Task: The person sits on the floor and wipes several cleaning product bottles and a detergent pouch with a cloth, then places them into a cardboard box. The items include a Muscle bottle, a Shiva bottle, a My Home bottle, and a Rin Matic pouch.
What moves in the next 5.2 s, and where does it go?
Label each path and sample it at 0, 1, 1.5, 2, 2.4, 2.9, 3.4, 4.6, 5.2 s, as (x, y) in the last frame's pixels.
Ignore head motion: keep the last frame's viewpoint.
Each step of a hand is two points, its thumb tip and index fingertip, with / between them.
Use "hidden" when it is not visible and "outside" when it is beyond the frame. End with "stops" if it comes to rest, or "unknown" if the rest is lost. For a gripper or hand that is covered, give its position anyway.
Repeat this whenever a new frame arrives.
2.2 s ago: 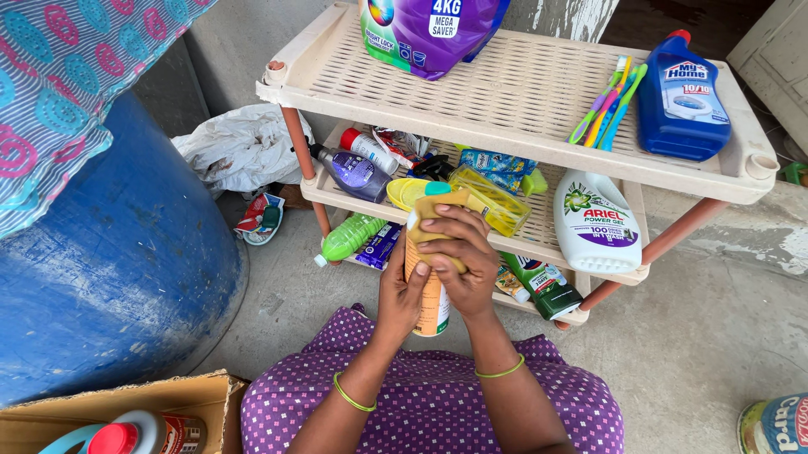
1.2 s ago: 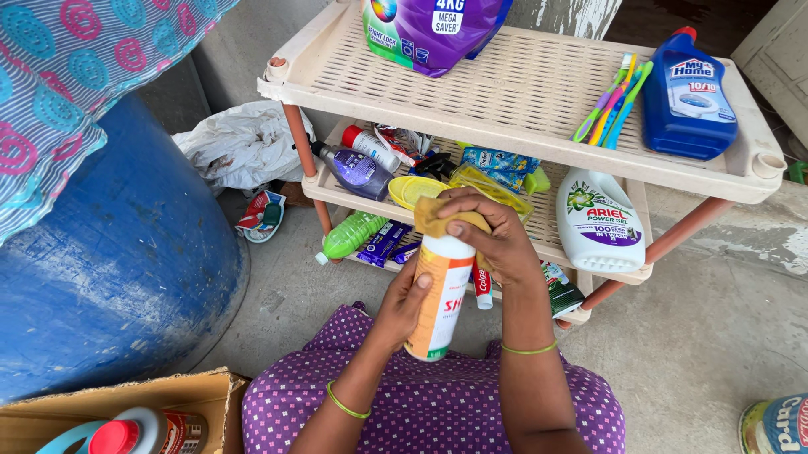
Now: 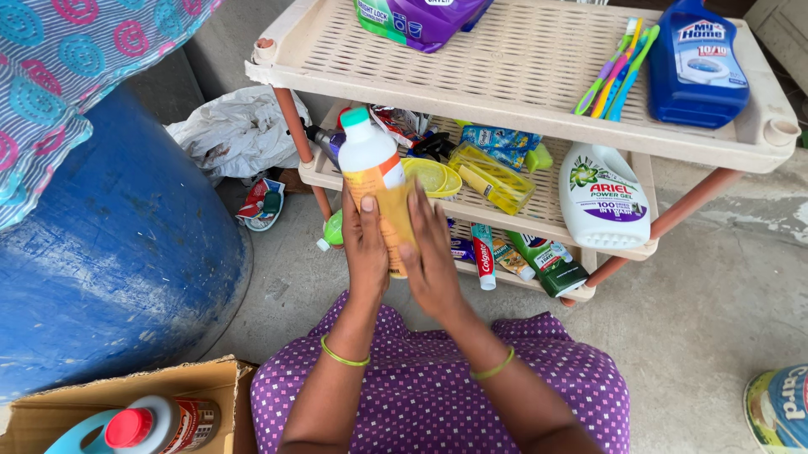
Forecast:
white Shiva bottle with green cap: (376, 192) (398, 206) (409, 236) (396, 225) (424, 226) (408, 222) (431, 221) (441, 261) (407, 225)
yellow cloth: (407, 214) (418, 219) (421, 220) (440, 280) (430, 243) (429, 281) (456, 286) (450, 213) (444, 300)
left hand: (366, 197)/(361, 167) (379, 211)/(383, 176) (395, 236)/(397, 205) (372, 223)/(383, 197) (411, 237)/(407, 203) (393, 230)/(393, 199) (403, 221)/(392, 192) (430, 246)/(435, 222) (382, 231)/(395, 207)
right hand: (404, 241)/(414, 192) (425, 255)/(434, 204) (423, 257)/(429, 209) (442, 272)/(434, 238) (427, 274)/(435, 226) (421, 299)/(441, 250) (428, 287)/(452, 242) (445, 239)/(441, 200) (455, 280)/(452, 248)

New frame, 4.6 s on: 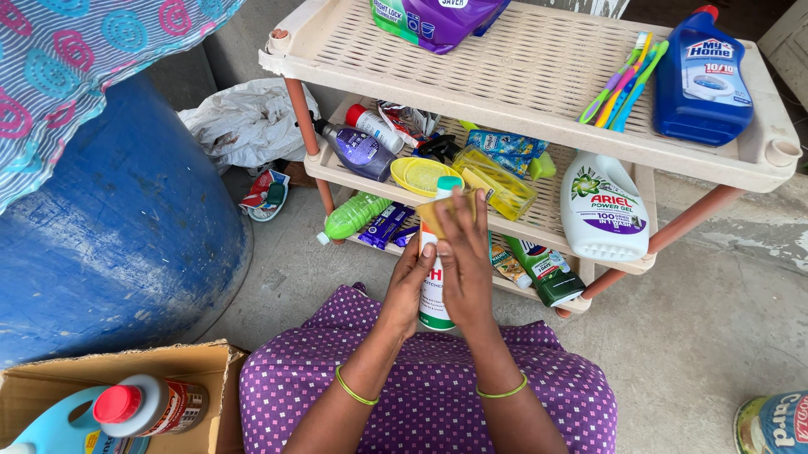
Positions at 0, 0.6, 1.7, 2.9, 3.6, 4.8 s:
white Shiva bottle with green cap: (438, 262) (406, 225) (445, 254) (378, 203) (385, 228) (403, 238)
yellow cloth: (448, 214) (440, 302) (459, 243) (429, 291) (630, 199) (772, 133)
left hand: (428, 247)/(434, 225) (381, 229)/(395, 207) (454, 268)/(435, 225) (385, 217)/(364, 193) (392, 244)/(364, 209) (412, 248)/(391, 216)
right hand: (442, 239)/(440, 202) (451, 282)/(450, 251) (465, 256)/(477, 202) (458, 263)/(427, 249) (611, 209)/(639, 184) (669, 163)/(703, 135)

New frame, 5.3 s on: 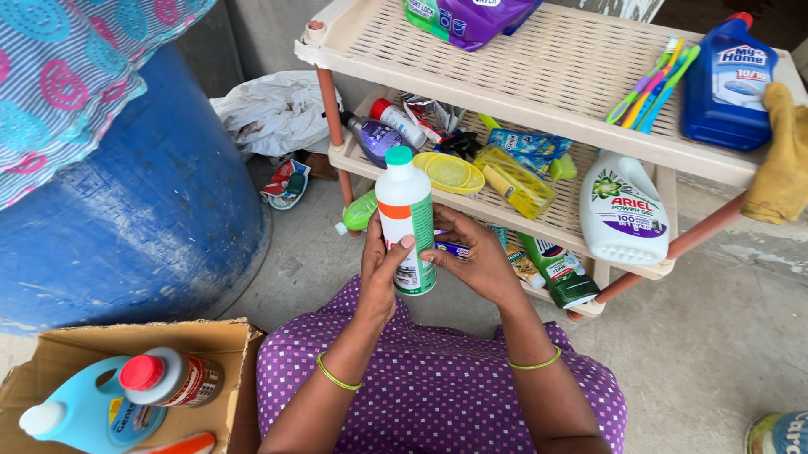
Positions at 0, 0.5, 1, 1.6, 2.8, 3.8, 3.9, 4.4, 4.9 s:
white Shiva bottle with green cap: (407, 223) (328, 244) (141, 337) outside outside outside outside outside hidden
left hand: (409, 239)/(394, 202) (322, 260)/(309, 219) (139, 367)/(119, 314) outside outside outside outside outside/(26, 315) (266, 196)/(313, 172)
right hand: (422, 258)/(431, 206) (338, 275)/(340, 225) (177, 362)/(168, 314) outside outside outside outside (195, 284)/(182, 245) (444, 185)/(445, 151)

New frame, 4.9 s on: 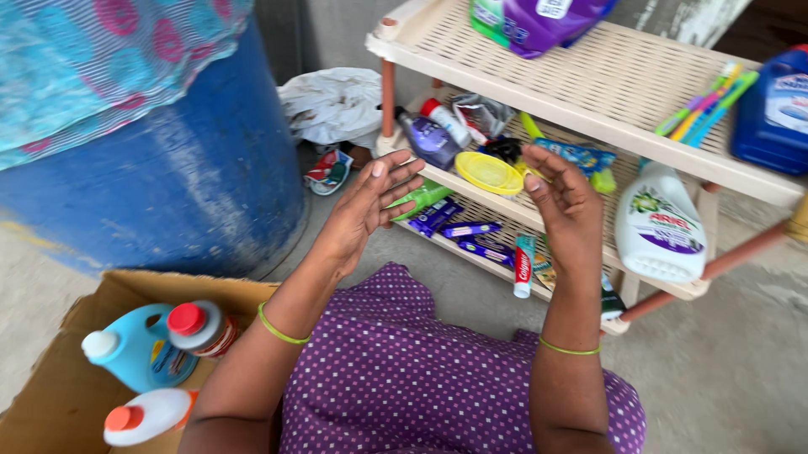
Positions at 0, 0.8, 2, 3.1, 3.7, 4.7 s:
yellow cloth: (799, 221) outside outside outside outside outside
blue My Home bottle with red cap: (776, 113) (776, 113) outside outside outside (724, 81)
left hand: (378, 163)/(410, 153) outside/(787, 131) (801, 165)/(788, 113) outside/(794, 70) (806, 99)/(780, 29) (706, 120)/(672, 43)
right hand: (527, 182)/(533, 152) outside outside outside outside (708, 154)/(797, 71)

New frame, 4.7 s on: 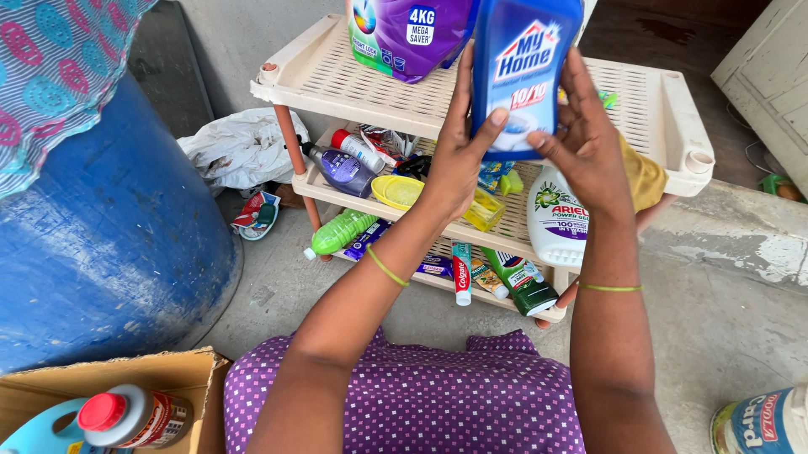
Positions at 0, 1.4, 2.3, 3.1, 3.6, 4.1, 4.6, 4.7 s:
yellow cloth: (641, 179) (580, 150) (402, 176) (379, 265) (409, 264) (391, 219) (383, 212) (376, 232)
blue My Home bottle with red cap: (521, 73) (422, 198) (417, 248) (367, 231) (390, 242) (398, 272) stops
left hand: (508, 113)/(468, 47) (404, 221)/(408, 201) (404, 269)/(397, 240) (358, 259)/(353, 236) (376, 268)/(370, 238) (399, 295)/(383, 258) stops
right hand: (525, 141)/(571, 55) (577, 165)/(593, 141) (416, 220)/(427, 178) (383, 300)/(394, 259) (417, 281)/(430, 247) (387, 268)/(373, 238) (382, 263)/(370, 238) (377, 272)/(364, 246)

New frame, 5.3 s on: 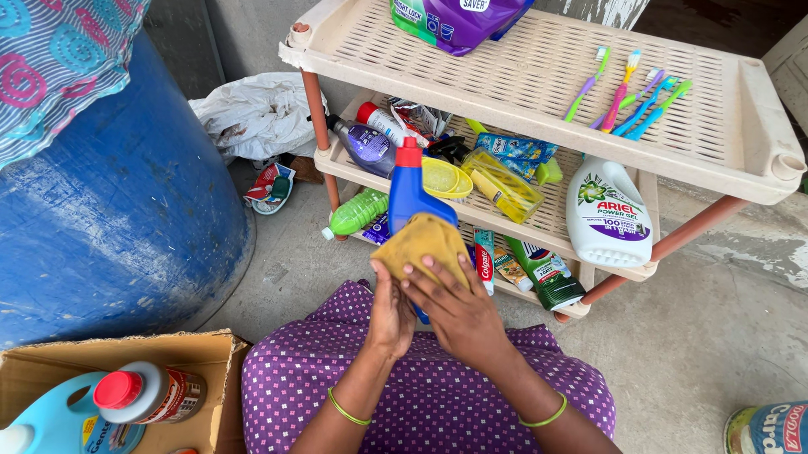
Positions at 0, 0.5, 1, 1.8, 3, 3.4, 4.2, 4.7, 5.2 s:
yellow cloth: (423, 250) (422, 204) (431, 208) (446, 276) (434, 291) (437, 265) (445, 289) (447, 236) (440, 268)
blue My Home bottle with red cap: (415, 221) (422, 231) (420, 227) (400, 217) (409, 231) (441, 280) (420, 269) (426, 280) (407, 260)
left hand: (371, 263)/(414, 246) (356, 272)/(413, 245) (360, 272)/(410, 238) (340, 267)/(386, 231) (391, 251)/(412, 234) (409, 286)/(438, 264) (396, 288)/(431, 262) (399, 283)/(440, 269) (371, 264)/(416, 250)
right hand: (429, 307)/(406, 283) (411, 264)/(396, 225) (415, 263)/(405, 223) (442, 310)/(427, 284) (423, 315)/(428, 278) (427, 296)/(416, 277) (440, 313)/(453, 258) (445, 255)/(453, 202) (434, 289)/(439, 240)

